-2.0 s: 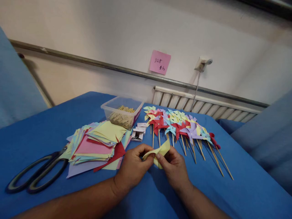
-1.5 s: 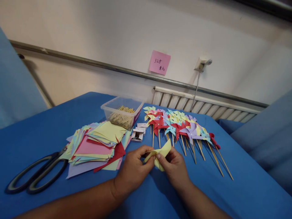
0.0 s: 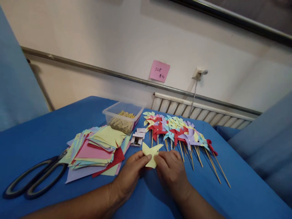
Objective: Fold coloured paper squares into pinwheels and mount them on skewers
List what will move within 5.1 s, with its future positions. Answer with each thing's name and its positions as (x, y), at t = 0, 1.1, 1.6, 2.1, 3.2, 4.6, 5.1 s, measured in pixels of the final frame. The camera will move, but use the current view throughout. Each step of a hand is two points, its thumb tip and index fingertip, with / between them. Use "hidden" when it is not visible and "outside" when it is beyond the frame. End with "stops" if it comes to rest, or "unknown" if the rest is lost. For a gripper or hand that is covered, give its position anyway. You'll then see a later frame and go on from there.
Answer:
yellow paper pinwheel: (152, 154) (156, 168) (156, 168) (156, 169) (144, 146) (149, 152) (149, 152)
wooden skewer: hidden hidden hidden (124, 104) (148, 159) (154, 165) (156, 176)
left hand: (152, 155)/(156, 154) (156, 167)/(153, 169) unknown
right hand: (159, 162)/(153, 159) (135, 118)/(132, 117) unknown

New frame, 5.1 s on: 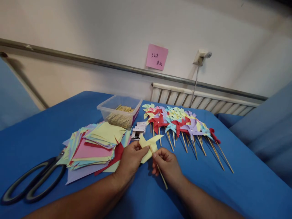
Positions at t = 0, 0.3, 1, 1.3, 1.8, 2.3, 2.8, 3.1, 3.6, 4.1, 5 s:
wooden skewer: (159, 170) (159, 171) (158, 171) (157, 171) (157, 170) (158, 170) (158, 161) (157, 161) (160, 173) (159, 172) (159, 170)

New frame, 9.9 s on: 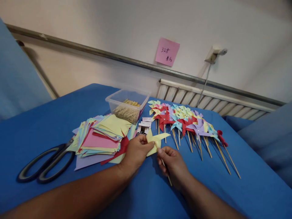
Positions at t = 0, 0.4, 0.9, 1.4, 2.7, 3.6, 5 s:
yellow paper pinwheel: (156, 141) (155, 141) (156, 141) (156, 142) (157, 142) (152, 136) (160, 131)
wooden skewer: (164, 166) (164, 167) (164, 167) (164, 167) (165, 165) (158, 152) (165, 154)
left hand: (155, 142)/(151, 145) (156, 143)/(152, 144) (156, 143)/(152, 144) (157, 143)/(152, 145) (158, 143)/(153, 143) (152, 137)/(148, 135) (154, 135)/(151, 133)
right hand: (158, 148)/(160, 159) (158, 148)/(158, 158) (159, 147)/(158, 157) (159, 147)/(159, 158) (158, 148)/(161, 157) (155, 151)/(159, 155) (162, 143)/(160, 153)

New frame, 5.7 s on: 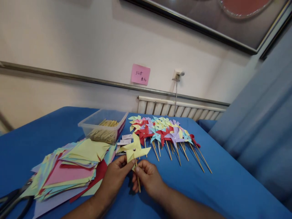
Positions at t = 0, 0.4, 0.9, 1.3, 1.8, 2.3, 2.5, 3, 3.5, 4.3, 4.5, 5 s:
yellow paper pinwheel: (135, 150) (131, 148) (180, 134) (189, 137) (190, 138) (190, 141) stops
wooden skewer: (137, 173) (136, 167) (185, 149) (194, 151) (195, 154) (198, 162) stops
yellow paper square with diagonal slits: (88, 150) (88, 150) (88, 150) (88, 150) (88, 150) (88, 150) (88, 150) (88, 150) (95, 149) (116, 147) (136, 167) (136, 158)
left hand: (138, 160)/(137, 164) (140, 160)/(136, 163) (143, 166)/(142, 165) (143, 166)/(142, 168) (144, 171)/(143, 172) (140, 183)/(147, 180) (138, 186)/(145, 183) (131, 173)/(132, 178) (103, 154)/(100, 150) (108, 153)/(110, 151) (125, 172)/(130, 176) (129, 161)/(130, 155)
right hand: (136, 166)/(136, 172) (133, 168)/(136, 170) (181, 147)/(181, 153) (193, 149)/(193, 155) (189, 151)/(188, 149) (135, 158)/(132, 159) (134, 160)/(131, 164) (133, 162)/(130, 169) (129, 170)/(127, 175) (139, 155)/(125, 168) (145, 150)/(131, 156) (142, 153)/(139, 149)

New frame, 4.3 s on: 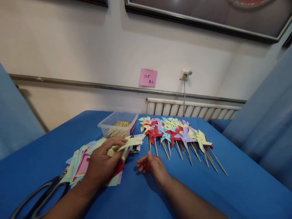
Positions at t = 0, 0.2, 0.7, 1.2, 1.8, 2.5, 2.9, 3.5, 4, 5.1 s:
yellow paper square with diagonal slits: (130, 142) (148, 160) (147, 153) (141, 152) (140, 156) (141, 156) (138, 168) (143, 157) (138, 166) (131, 157)
left hand: (124, 147)/(125, 146) (138, 165)/(143, 169) (142, 156)/(142, 151) (136, 151)/(134, 150) (131, 147)/(136, 148) (134, 149)/(140, 150) (134, 150)/(140, 152) (140, 153)/(144, 153) (141, 159)/(143, 153) (134, 152)/(137, 146)
right hand: (150, 151)/(138, 163) (155, 146)/(143, 152) (153, 149)/(150, 146) (149, 153)/(147, 156) (148, 155)/(147, 156) (149, 154)/(149, 156) (144, 163)/(141, 161) (150, 154)/(148, 151) (145, 159)/(145, 157) (141, 178)/(132, 168)

